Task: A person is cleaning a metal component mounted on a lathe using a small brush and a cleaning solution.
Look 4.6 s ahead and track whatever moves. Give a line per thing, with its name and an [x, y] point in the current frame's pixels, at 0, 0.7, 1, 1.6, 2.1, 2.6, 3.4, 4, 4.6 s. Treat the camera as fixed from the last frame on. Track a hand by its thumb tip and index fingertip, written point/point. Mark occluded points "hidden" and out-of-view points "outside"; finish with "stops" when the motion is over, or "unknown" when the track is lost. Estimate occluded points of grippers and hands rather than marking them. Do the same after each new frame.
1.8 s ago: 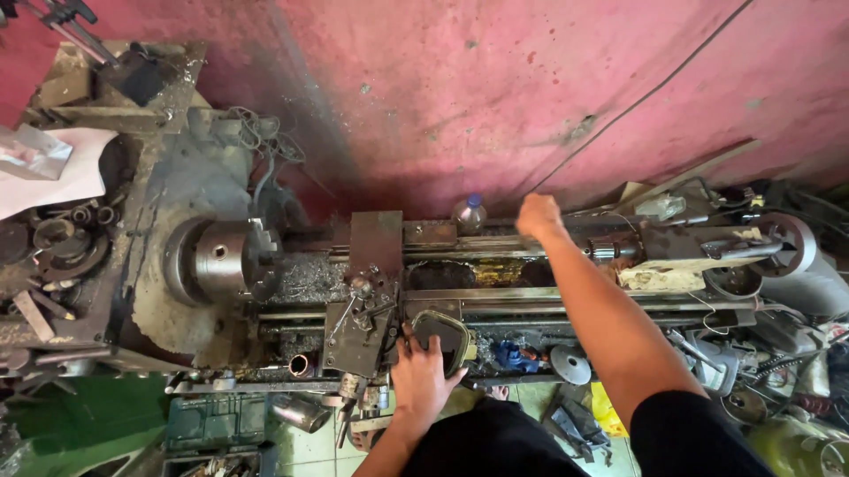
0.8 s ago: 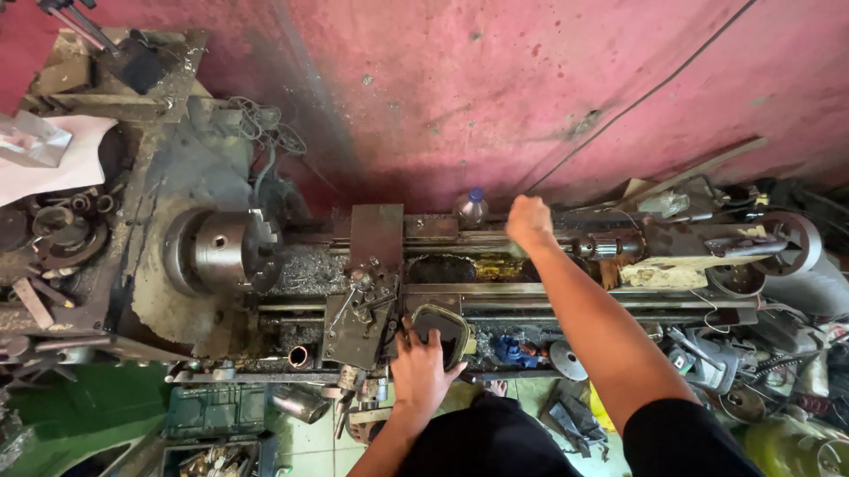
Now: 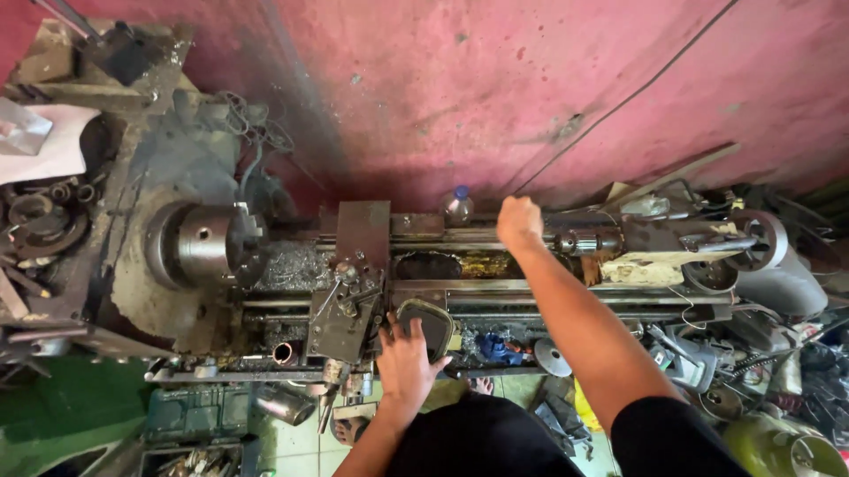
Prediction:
small red-handled brush: [485, 245] [471, 245] [454, 253] [462, 261] [521, 259] [461, 258] [475, 265] [526, 267] [569, 277]
right hand: [512, 220]/[511, 227] [478, 236]/[474, 244] [451, 252]/[453, 246] [465, 259]/[463, 256] [526, 257]/[524, 255] [459, 260]/[456, 252] [472, 265]/[469, 257] [531, 263]/[529, 267] [567, 270]/[573, 270]

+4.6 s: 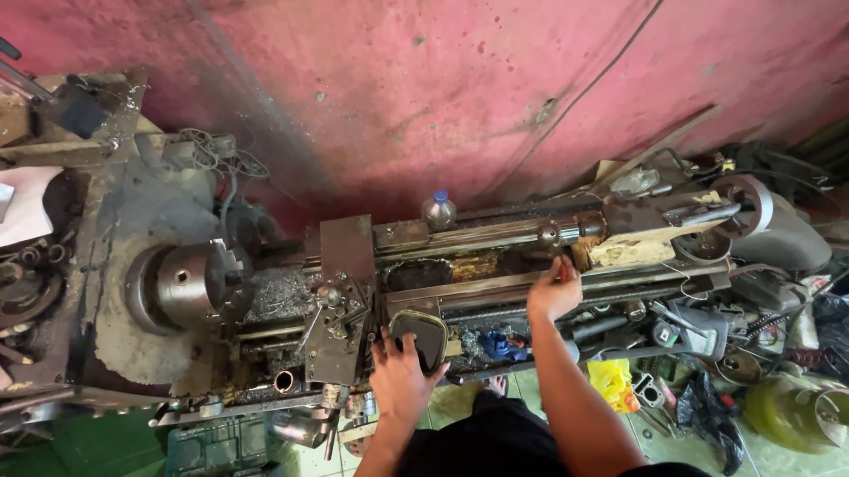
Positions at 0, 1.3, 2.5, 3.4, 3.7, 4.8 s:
small red-handled brush: [560, 266] [507, 256] [507, 256] [496, 258] [489, 254] [558, 260]
right hand: [557, 260]/[563, 259] [508, 254]/[512, 253] [503, 256]/[507, 254] [493, 255]/[495, 255] [494, 256]/[496, 254] [554, 253]/[558, 250]

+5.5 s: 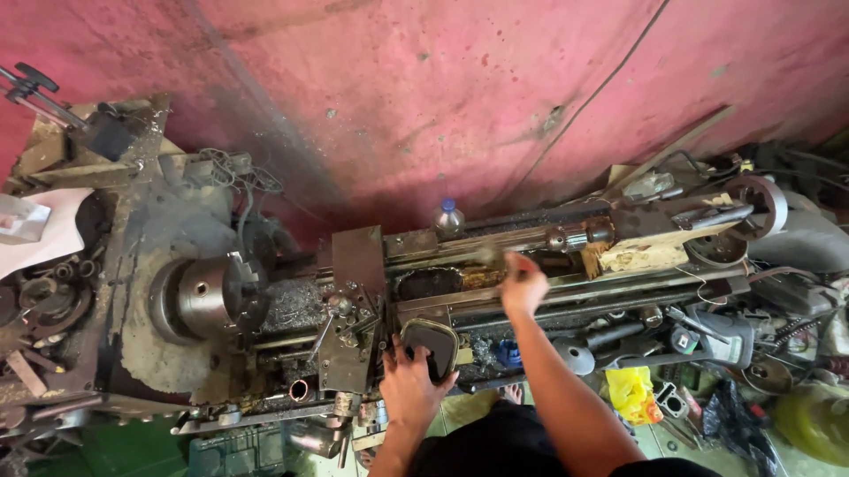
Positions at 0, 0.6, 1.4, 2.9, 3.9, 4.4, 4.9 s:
small red-handled brush: [504, 262] [472, 270] [464, 262] [513, 274] [526, 252] [495, 265] [475, 261]
right hand: [508, 255]/[512, 258] [469, 275]/[465, 268] [459, 261]/[457, 259] [513, 270]/[507, 279] [527, 249]/[524, 248] [498, 265]/[496, 267] [475, 259]/[472, 267]

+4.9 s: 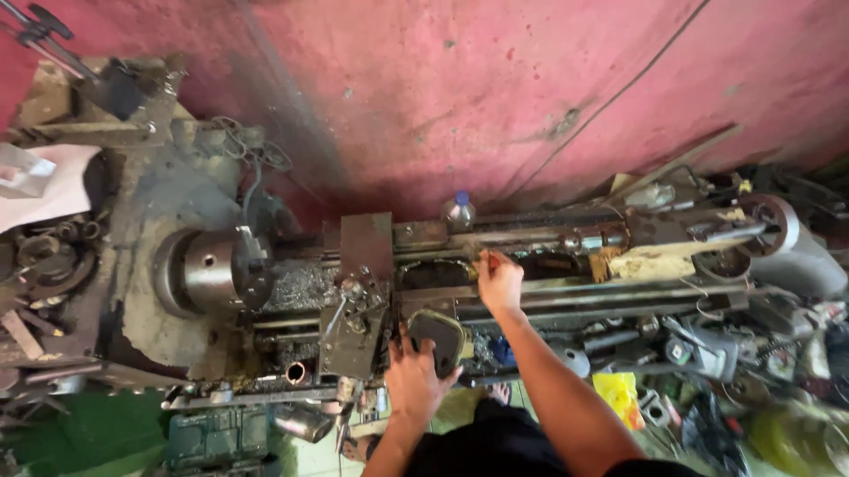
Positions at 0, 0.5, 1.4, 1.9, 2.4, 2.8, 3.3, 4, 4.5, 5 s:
small red-handled brush: [483, 256] [470, 245] [497, 250] [494, 264] [506, 272] [494, 261] [500, 267] [496, 259] [508, 270] [517, 265]
right hand: [484, 254]/[479, 261] [470, 241]/[466, 243] [491, 246]/[497, 252] [488, 264]/[494, 269] [501, 268]/[504, 280] [493, 257]/[500, 269] [501, 261]/[505, 274] [493, 254]/[499, 266] [505, 268]/[507, 275] [515, 262]/[514, 266]

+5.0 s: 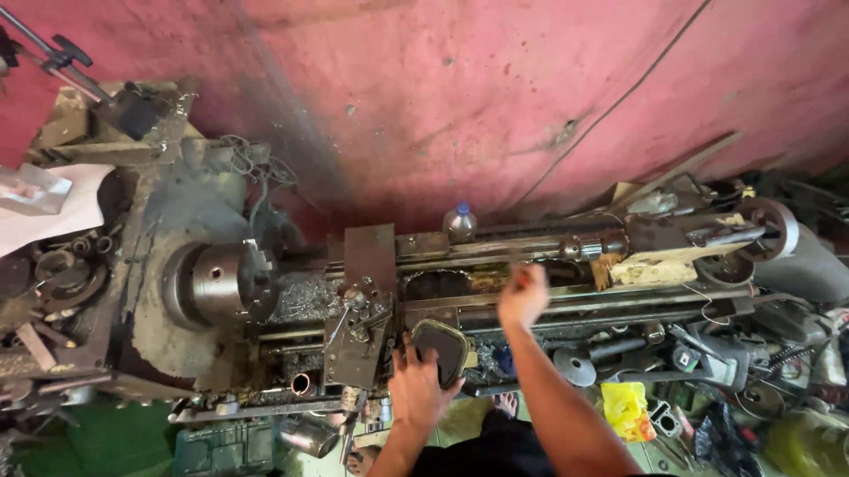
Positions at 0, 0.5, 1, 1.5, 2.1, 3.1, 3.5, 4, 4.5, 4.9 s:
small red-handled brush: [519, 273] [477, 276] [578, 273] [539, 272] [508, 271] [555, 278] [507, 279] [578, 273] [541, 275] [497, 263]
left hand: [463, 383]/[431, 360] [464, 381]/[432, 359] [465, 382]/[432, 356] [466, 378]/[431, 356] [465, 380]/[430, 355] [465, 381]/[432, 325] [468, 381]/[436, 318] stops
right hand: [517, 270]/[516, 275] [472, 280]/[475, 276] [580, 263]/[582, 272] [540, 274]/[537, 272] [506, 279]/[506, 277] [550, 280]/[553, 276] [503, 282]/[506, 283] [575, 268]/[578, 267] [537, 280]/[532, 268] [501, 267]/[493, 259]

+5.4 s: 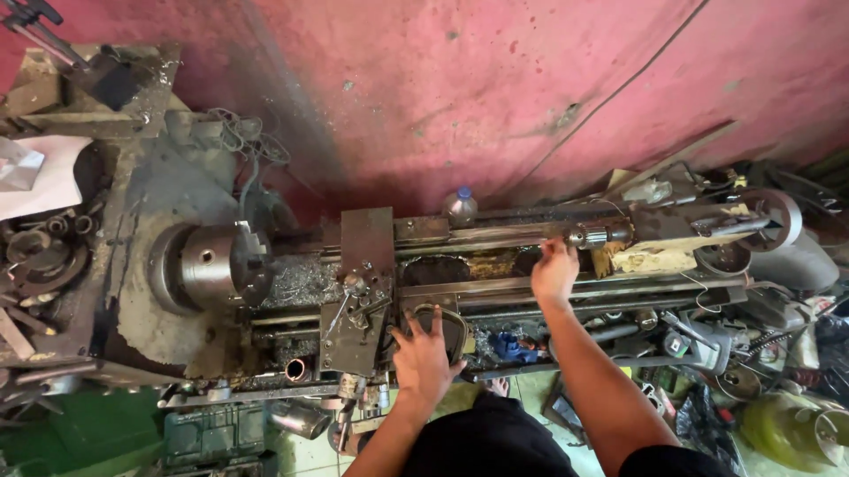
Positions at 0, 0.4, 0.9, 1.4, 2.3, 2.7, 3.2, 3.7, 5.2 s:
small red-handled brush: [548, 248] [482, 262] [557, 255] [514, 256] [556, 259] [530, 256] [505, 263] [542, 252] [496, 260]
right hand: [551, 257]/[543, 247] [470, 268]/[470, 266] [557, 266]/[548, 250] [506, 260]/[503, 249] [552, 254]/[554, 249] [527, 256]/[528, 249] [500, 268]/[499, 260] [545, 258]/[534, 249] [494, 262]/[488, 256]

